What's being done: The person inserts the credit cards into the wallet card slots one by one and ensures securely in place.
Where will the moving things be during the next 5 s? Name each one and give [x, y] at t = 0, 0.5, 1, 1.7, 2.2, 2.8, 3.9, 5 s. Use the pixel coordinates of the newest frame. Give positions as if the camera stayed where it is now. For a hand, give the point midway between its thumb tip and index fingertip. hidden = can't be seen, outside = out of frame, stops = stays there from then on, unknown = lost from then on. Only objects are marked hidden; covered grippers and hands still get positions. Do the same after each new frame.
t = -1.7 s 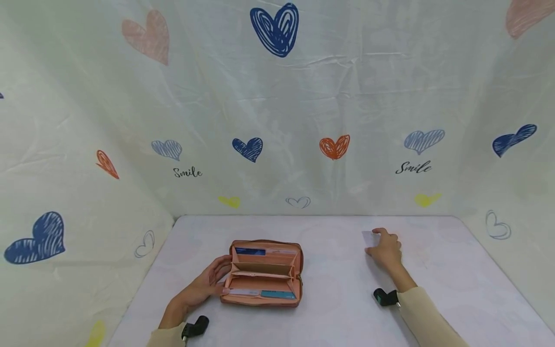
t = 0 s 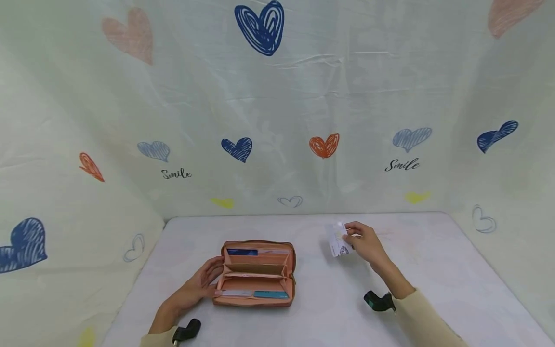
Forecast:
pale lavender credit card: [339, 239] [313, 237] [287, 239] [275, 243] [273, 247] [271, 248] stops
right hand: [343, 235] [317, 233] [289, 235] [278, 239] [272, 243] [269, 246] [267, 249] [270, 253]

